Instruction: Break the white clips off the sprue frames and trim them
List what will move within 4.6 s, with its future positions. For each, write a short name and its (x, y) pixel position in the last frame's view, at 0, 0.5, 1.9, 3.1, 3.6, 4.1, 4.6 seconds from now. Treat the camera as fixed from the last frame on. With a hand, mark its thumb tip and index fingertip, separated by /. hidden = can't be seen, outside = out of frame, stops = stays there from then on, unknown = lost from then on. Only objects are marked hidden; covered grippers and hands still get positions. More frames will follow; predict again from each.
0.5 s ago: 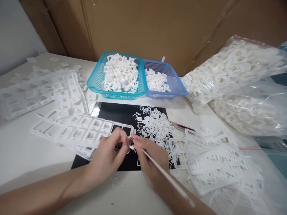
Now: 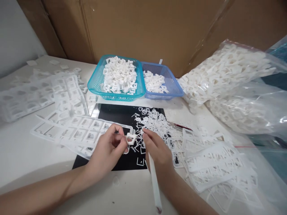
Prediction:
long white trimming tool: (152, 171) (188, 141) (152, 169) (166, 173) (205, 154) (182, 140) (190, 142)
white sprue frame with square clips: (96, 132) (96, 132) (96, 132) (96, 132) (96, 132) (97, 140) (131, 156)
left hand: (126, 138)/(122, 136) (131, 137)/(129, 131) (131, 137)/(124, 139) (119, 183)/(119, 184) (139, 133)/(143, 125) (120, 125)/(112, 131) (148, 103)/(140, 130)
right hand: (147, 141)/(139, 134) (159, 128)/(156, 131) (140, 141)/(133, 138) (147, 143)/(144, 140) (175, 124)/(175, 122) (160, 126)/(158, 125) (170, 123)/(157, 120)

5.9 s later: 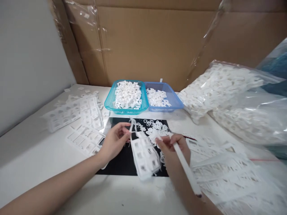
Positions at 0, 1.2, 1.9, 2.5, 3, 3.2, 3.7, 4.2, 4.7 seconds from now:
long white trimming tool: (184, 164) (177, 166) (191, 159) (174, 178) (159, 180) (157, 187) (185, 150) (194, 163) (173, 150)
white sprue frame with square clips: (143, 152) (138, 136) (138, 136) (138, 136) (138, 136) (138, 136) (138, 136) (138, 136) (137, 143)
small white square clip: hidden (142, 149) (141, 146) (143, 147) (141, 149) (140, 147) (138, 144) hidden hidden
left hand: (133, 132)/(132, 126) (142, 152)/(143, 142) (142, 150)/(138, 142) (142, 150)/(142, 144) (140, 152)/(140, 146) (141, 150)/(140, 145) (141, 146)/(136, 139) (136, 112)/(132, 107) (136, 133)/(136, 130)
right hand: (157, 138)/(170, 144) (153, 153)/(150, 150) (169, 137)/(164, 132) (150, 155)/(145, 154) (146, 154)/(142, 155) (144, 157)/(140, 152) (168, 137)/(164, 137) (164, 141)/(161, 140) (155, 141)/(156, 145)

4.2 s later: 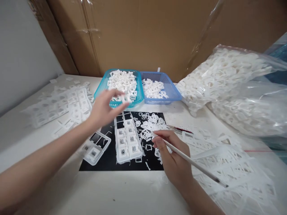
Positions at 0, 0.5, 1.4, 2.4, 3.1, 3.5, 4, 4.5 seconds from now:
long white trimming tool: (189, 160) (168, 144) (154, 154) (177, 155) (168, 168) (168, 170) (163, 179) (188, 168)
white sprue frame with square clips: (127, 137) (129, 139) (128, 152) (133, 145) stops
small white square clip: hidden hidden (131, 137) (128, 132) (134, 145) (133, 146) (134, 145) (132, 140)
left hand: (128, 104)/(124, 99) (129, 128)/(129, 124) (130, 134)/(130, 137) (129, 129)/(130, 132) (134, 154)/(141, 137) (131, 150)/(142, 133) (132, 148)/(134, 141) (132, 143)/(134, 135)
right hand: (158, 136)/(154, 135) (148, 136)/(149, 139) (144, 138)/(139, 141) (149, 138)/(147, 138) (141, 153)/(140, 155) (139, 157)/(140, 158) (140, 151)/(139, 157) (152, 140)/(152, 143)

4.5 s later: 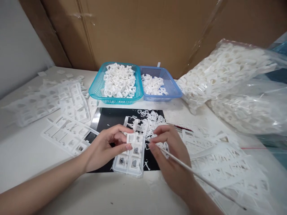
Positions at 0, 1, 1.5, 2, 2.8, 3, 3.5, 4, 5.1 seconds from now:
long white trimming tool: (194, 173) (151, 182) (184, 162) (162, 183) (160, 185) (160, 186) (148, 194) (151, 193) (166, 186)
small white square clip: (131, 140) (132, 143) (127, 138) (130, 141) (131, 148) (131, 148) (131, 149) (130, 145) (131, 144)
left hand: (132, 144)/(133, 134) (132, 147)/(135, 140) (128, 141)/(126, 134) (131, 144)/(125, 142) (127, 149)/(124, 148) (127, 150)/(124, 150) (125, 150)/(124, 153) (124, 150)/(121, 154) (125, 143)/(128, 134)
right hand: (153, 140)/(153, 143) (136, 148)/(134, 154) (164, 131)/(161, 128) (140, 154)/(136, 155) (135, 156)/(130, 155) (135, 156)/(130, 155) (132, 155)/(128, 157) (134, 151)/(129, 151) (149, 148)/(143, 140)

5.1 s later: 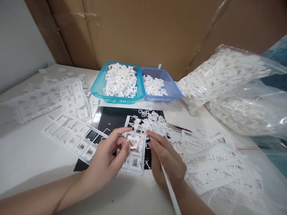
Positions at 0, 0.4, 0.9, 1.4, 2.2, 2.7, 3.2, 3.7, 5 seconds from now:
long white trimming tool: (168, 182) (188, 177) (198, 163) (181, 172) (166, 177) (154, 189) (182, 163) (172, 176) (171, 184)
small white square clip: (133, 142) (126, 145) (134, 144) (136, 145) (135, 147) (133, 149) (136, 148) (137, 150) (135, 155)
left hand: (127, 141)/(130, 132) (128, 142)/(127, 143) (134, 142)/(135, 139) (136, 144)/(137, 136) (133, 142)/(136, 137) (132, 143)/(136, 136) (134, 145)/(139, 139) (133, 144)/(140, 137) (133, 145)/(137, 140)
right hand: (151, 147)/(146, 138) (164, 135)/(161, 131) (156, 137)/(154, 137) (147, 150)/(146, 151) (142, 152)/(139, 154) (136, 151)/(135, 154) (158, 137)/(156, 134) (141, 153)/(138, 158) (143, 154)/(135, 159)

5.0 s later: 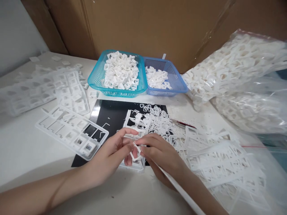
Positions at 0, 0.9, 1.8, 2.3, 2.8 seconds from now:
long white trimming tool: (176, 185) (181, 176) (176, 174) (163, 177) (198, 164)
small white square clip: (136, 152) (132, 145) (128, 145) (129, 146) (125, 114)
left hand: (134, 142)/(138, 136) (138, 143)/(133, 143) (134, 141)/(133, 142) (134, 142)/(134, 143) (131, 114)/(132, 109)
right hand: (145, 152)/(137, 157) (156, 141)/(146, 128) (144, 150)/(140, 150) (144, 152)/(136, 151) (161, 130)/(157, 129)

